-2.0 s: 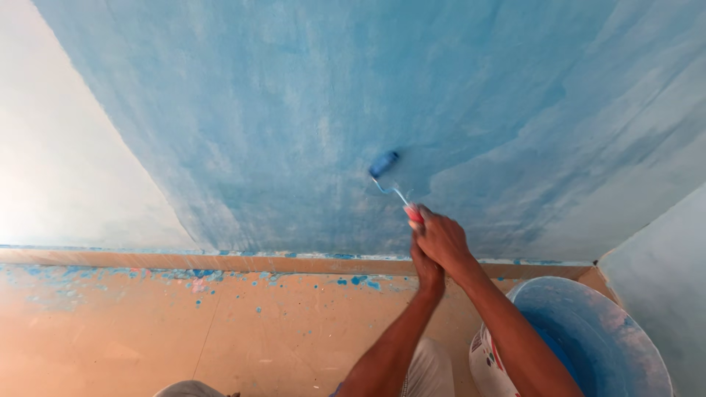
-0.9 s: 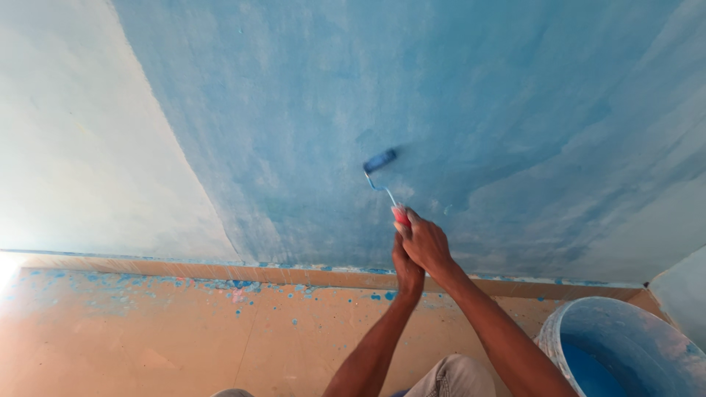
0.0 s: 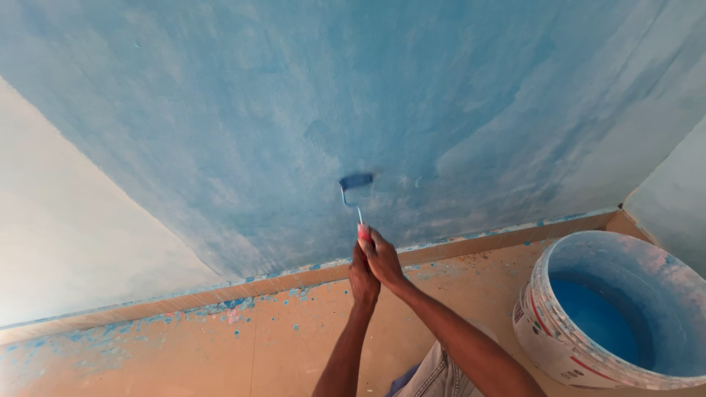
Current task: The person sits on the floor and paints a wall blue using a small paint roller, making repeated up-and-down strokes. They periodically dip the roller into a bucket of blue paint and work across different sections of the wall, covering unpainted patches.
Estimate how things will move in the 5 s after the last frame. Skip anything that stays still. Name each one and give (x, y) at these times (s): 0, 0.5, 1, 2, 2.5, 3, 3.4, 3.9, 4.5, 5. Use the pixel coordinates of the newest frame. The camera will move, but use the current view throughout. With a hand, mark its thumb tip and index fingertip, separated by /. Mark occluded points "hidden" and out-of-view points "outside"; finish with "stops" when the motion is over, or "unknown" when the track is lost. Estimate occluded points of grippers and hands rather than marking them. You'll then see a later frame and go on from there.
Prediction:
small paint roller with red handle: (360, 214) (367, 231) (362, 230) (395, 210) (398, 219) (413, 225) (400, 207) (374, 211) (375, 214) (365, 207)
left hand: (370, 245)/(357, 230) (376, 259)/(362, 243) (363, 263)/(352, 248) (388, 251)/(375, 236) (400, 258)/(383, 244) (432, 255)/(420, 243) (429, 237)/(432, 229) (404, 237)/(404, 227) (392, 241)/(397, 231) (382, 235)/(386, 226)
right hand: (357, 233)/(360, 217) (361, 246)/(365, 233) (354, 242)/(352, 234) (385, 227)/(378, 223) (389, 235)/(386, 231) (412, 244)/(414, 230) (414, 232)/(417, 220) (388, 232)/(391, 217) (383, 236)/(388, 220) (371, 228)/(375, 212)

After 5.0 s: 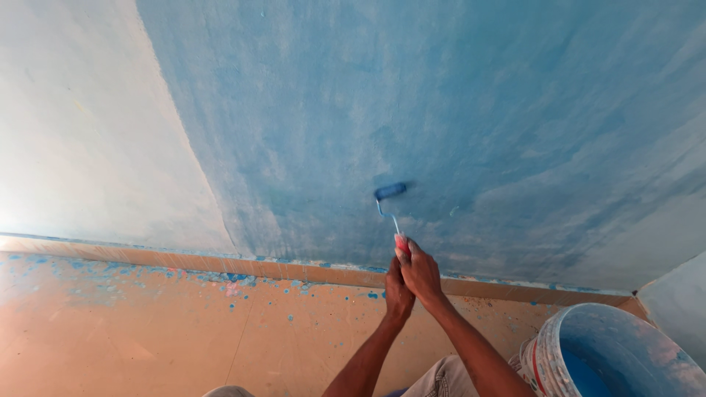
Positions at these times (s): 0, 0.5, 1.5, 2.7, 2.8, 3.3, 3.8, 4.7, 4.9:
small paint roller with red handle: (396, 225) (390, 210) (378, 183) (368, 168) (366, 177) (355, 175) (368, 176) (414, 196) (419, 170)
left hand: (407, 256)/(411, 249) (404, 247)/(404, 240) (380, 220)/(385, 217) (367, 213)/(361, 202) (363, 217)/(355, 199) (343, 217)/(340, 195) (355, 216)/(353, 199) (423, 237)/(413, 226) (434, 218)/(426, 215)
right hand: (396, 247)/(403, 233) (392, 235)/(397, 222) (377, 210)/(384, 198) (362, 196)/(369, 186) (357, 198)/(365, 189) (342, 197)/(338, 195) (356, 199)/(355, 196) (411, 219)/(415, 216) (421, 202)/(425, 194)

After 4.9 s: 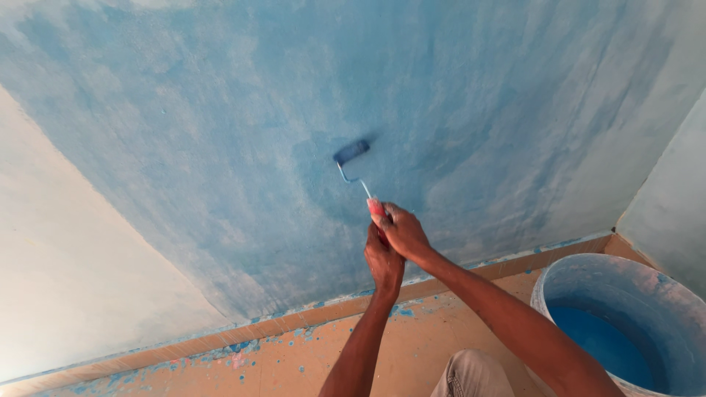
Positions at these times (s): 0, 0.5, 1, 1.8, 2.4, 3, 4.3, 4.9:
small paint roller with red handle: (366, 189) (366, 171) (349, 151) (315, 184) (323, 203) (327, 160) (337, 150) (338, 119)
left hand: (393, 229)/(388, 228) (393, 217)/(389, 214) (368, 204)/(355, 192) (307, 231)/(301, 213) (325, 248)/(316, 233) (347, 207)/(331, 194) (347, 200)/(337, 186) (355, 170)/(347, 162)
right hand: (379, 218)/(382, 208) (377, 203)/(382, 195) (357, 184)/(359, 184) (304, 211)/(301, 213) (319, 230)/(319, 225) (332, 189)/(336, 182) (335, 180)/(338, 177) (343, 151)/(348, 141)

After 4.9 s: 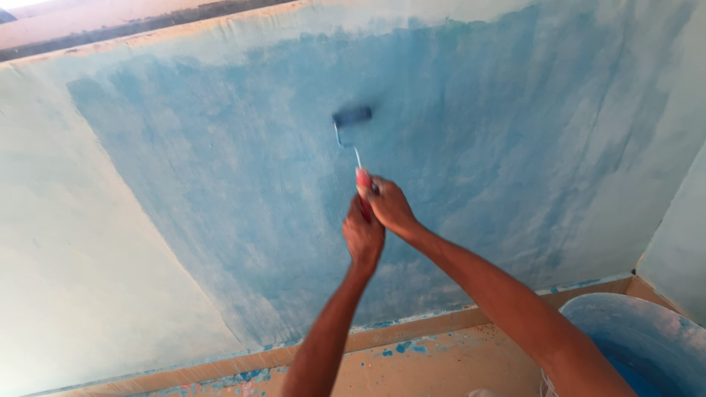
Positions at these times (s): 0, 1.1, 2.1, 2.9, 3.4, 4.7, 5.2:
small paint roller with red handle: (359, 158) (321, 225) (321, 163) (304, 152) (295, 151) (274, 107) (266, 125)
left hand: (373, 203)/(365, 196) (320, 265)/(313, 252) (355, 202)/(355, 205) (331, 198)/(326, 191) (314, 200)/(313, 196) (261, 162)/(258, 153) (254, 179)/(251, 168)
right hand: (362, 186)/(366, 177) (315, 251)/(318, 246) (334, 191)/(345, 201) (315, 182)/(322, 182) (300, 182)/(305, 180) (259, 137)/(256, 144) (252, 155)/(250, 158)

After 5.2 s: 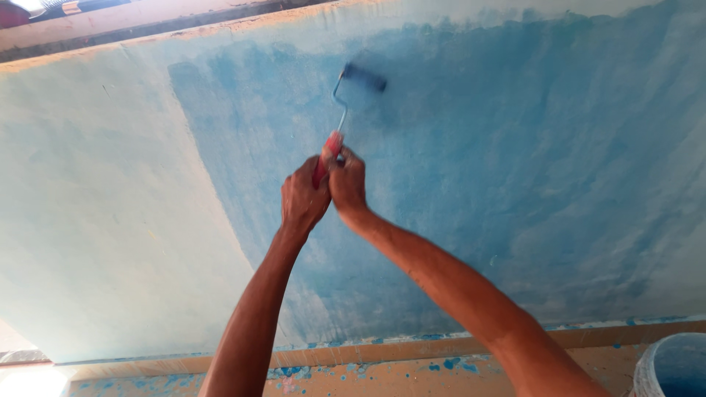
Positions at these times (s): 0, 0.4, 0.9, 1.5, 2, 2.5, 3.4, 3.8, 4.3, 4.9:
small paint roller with red handle: (342, 120) (341, 165) (357, 145) (379, 139) (357, 111) (335, 108) (352, 153) (315, 120) (314, 152) (310, 194)
left hand: (326, 175)/(322, 163) (341, 208)/(335, 200) (368, 192)/(361, 182) (414, 174)/(412, 176) (407, 139)/(409, 148) (388, 136)/(392, 142) (378, 195)/(373, 188) (326, 174)/(327, 171) (318, 199)/(319, 196) (313, 239)/(313, 237)
right hand: (326, 150)/(321, 152) (331, 192)/(332, 189) (354, 172)/(356, 173) (395, 166)/(399, 167) (382, 134)/(400, 144) (357, 130)/(380, 143) (360, 179)/(366, 171) (315, 154)/(318, 159) (310, 185)/(314, 184) (305, 225)/(309, 223)

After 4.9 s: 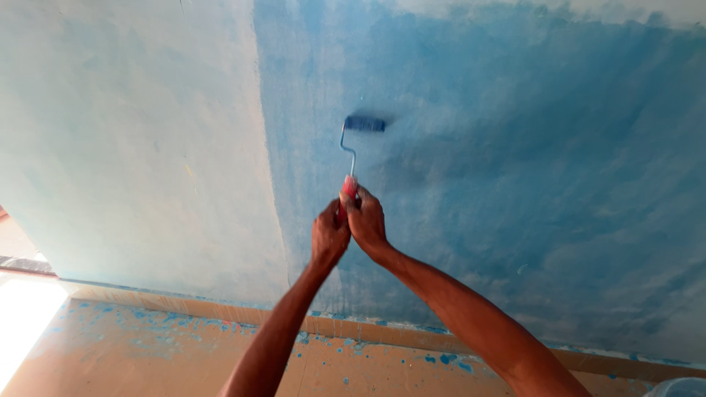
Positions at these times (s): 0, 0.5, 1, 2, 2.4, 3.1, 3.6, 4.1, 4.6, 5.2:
small paint roller with red handle: (353, 164) (347, 73) (337, 94) (329, 134) (321, 79) (317, 59) (324, 85) (327, 88) (340, 116) (295, 155)
left hand: (347, 210)/(347, 208) (333, 134)/(333, 129) (331, 149)/(331, 149) (330, 179)/(331, 179) (318, 138)/(320, 135) (346, 115)/(346, 116) (364, 121)/(371, 124) (366, 122)/(372, 121) (370, 169)/(372, 158) (293, 198)/(297, 192)
right hand: (343, 194)/(345, 193) (332, 109)/(330, 121) (327, 130)/(327, 132) (319, 164)/(326, 158) (312, 115)/(314, 119) (327, 98)/(339, 111) (334, 105)/(361, 126) (337, 105)/(365, 125) (348, 145)/(361, 147) (284, 181)/(294, 179)

